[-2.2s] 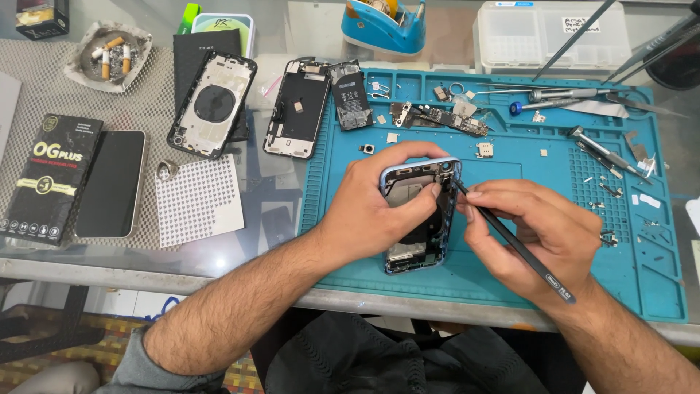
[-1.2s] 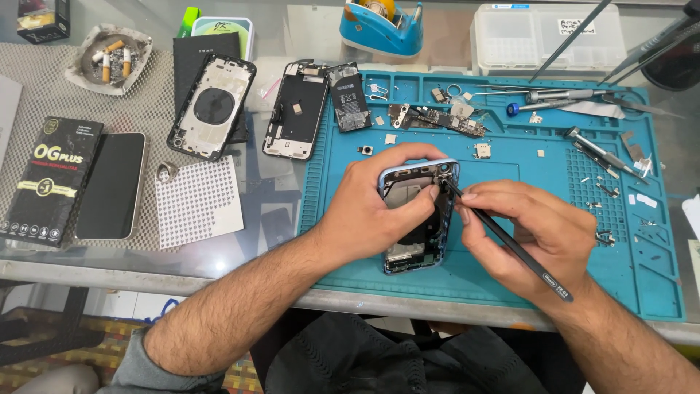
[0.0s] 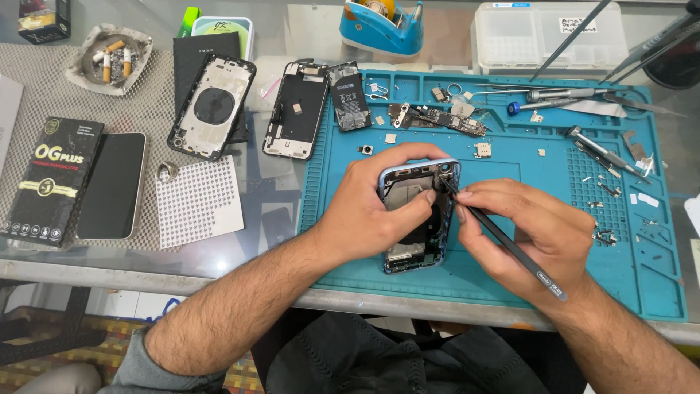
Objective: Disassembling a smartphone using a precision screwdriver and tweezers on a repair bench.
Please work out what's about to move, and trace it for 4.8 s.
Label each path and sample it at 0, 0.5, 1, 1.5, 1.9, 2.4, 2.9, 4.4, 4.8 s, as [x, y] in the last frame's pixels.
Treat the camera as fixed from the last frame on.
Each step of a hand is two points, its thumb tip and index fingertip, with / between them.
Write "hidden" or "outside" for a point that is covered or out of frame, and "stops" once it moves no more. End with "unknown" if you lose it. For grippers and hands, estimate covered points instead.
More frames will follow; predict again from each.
left hand: [429, 192]/[445, 163] [431, 187]/[447, 164] [426, 191]/[441, 170] [429, 192]/[438, 170] stops
right hand: [460, 204]/[463, 200] [461, 207]/[466, 200] [459, 218]/[462, 208] [458, 214]/[462, 206] [459, 216]/[463, 207] [461, 213]/[466, 205] [461, 212]/[465, 205] [462, 211]/[465, 207] [467, 216]/[470, 212]

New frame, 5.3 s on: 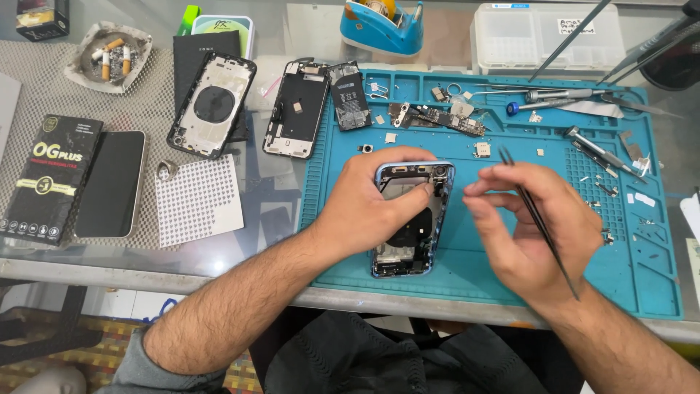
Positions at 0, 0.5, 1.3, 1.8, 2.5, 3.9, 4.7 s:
blue open phone housing: [410, 219] [412, 219] [410, 219] [415, 221] [414, 222] [328, 266] [390, 201]
black tweezers: [540, 223] [526, 210] [532, 212] [533, 216] [534, 221] hidden outside
left hand: [429, 185]/[438, 170] [432, 188]/[440, 170] [440, 196]/[429, 175] [443, 201]/[438, 181] [444, 202]/[439, 178] [316, 254]/[377, 202] [410, 159]/[399, 134]
right hand: [471, 198]/[492, 173] [457, 204]/[478, 162] [456, 211]/[481, 167] [456, 206]/[474, 169] [458, 210]/[474, 171] [478, 221]/[488, 178] [608, 108]/[593, 103]

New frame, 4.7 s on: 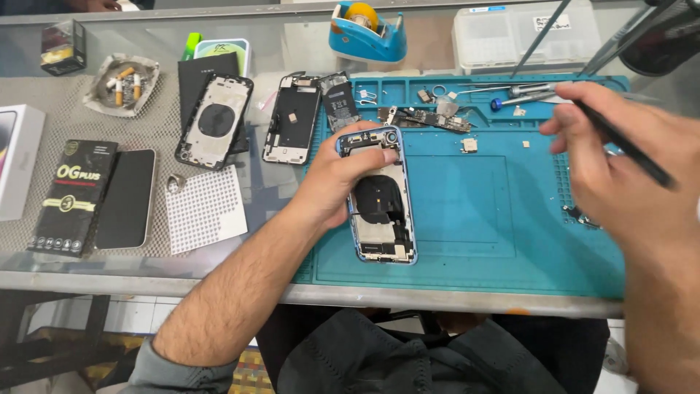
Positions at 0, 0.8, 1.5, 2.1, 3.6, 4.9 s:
blue open phone housing: [378, 196] [382, 202] [384, 201] [385, 201] [393, 203] [394, 200]
black tweezers: [618, 138] [556, 108] [534, 105] stops
left hand: [393, 156]/[383, 134] [405, 168]/[393, 149] [408, 171]/[395, 157] [409, 174]/[397, 153] [399, 181]/[410, 145] [368, 142]/[420, 119]
right hand: [569, 94]/[557, 91] [579, 104]/[593, 86] [534, 149]/[532, 146] [448, 172]/[447, 161] [443, 166]/[440, 155] [444, 192]/[441, 187]

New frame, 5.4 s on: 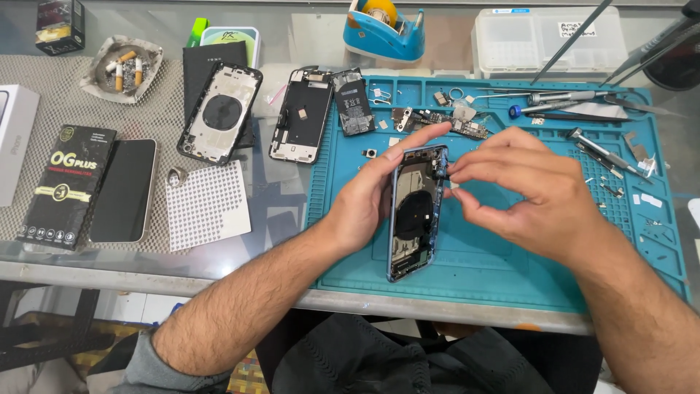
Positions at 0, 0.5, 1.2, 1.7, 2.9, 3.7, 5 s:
tiny silver metal bracket: [454, 186] [454, 189] [450, 191] [449, 193] [447, 171] [443, 170] [448, 194]
right hand: [448, 191]/[453, 181] [449, 187]/[455, 179] [447, 189]/[450, 182] [447, 190]/[451, 183] [445, 176]/[452, 169] [445, 180]/[448, 168] [444, 194]/[451, 188]

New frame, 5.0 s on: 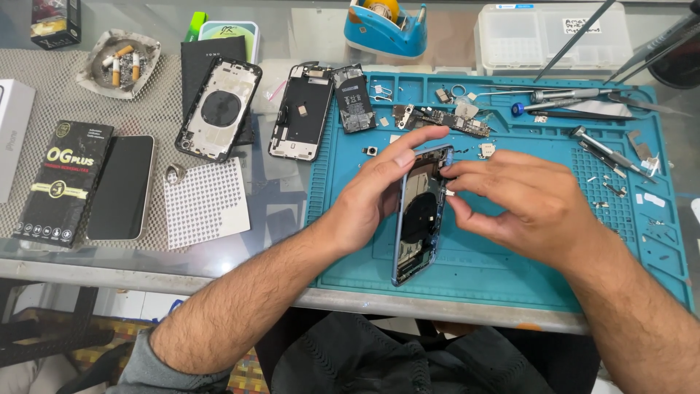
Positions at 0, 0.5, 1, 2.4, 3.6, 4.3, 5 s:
tiny silver metal bracket: [450, 193] [454, 191] [450, 195] [449, 192] [448, 180] [443, 172] [445, 170]
left hand: [411, 153]/[448, 132] [408, 154]/[450, 138] [404, 150]/[449, 139] [435, 187]/[442, 155] stops
right hand: [446, 193]/[453, 186] [450, 194]/[457, 188] [447, 197]/[453, 192] [451, 196]/[450, 190] [447, 184]/[454, 180] [448, 180]/[448, 168] [452, 175]/[450, 168]

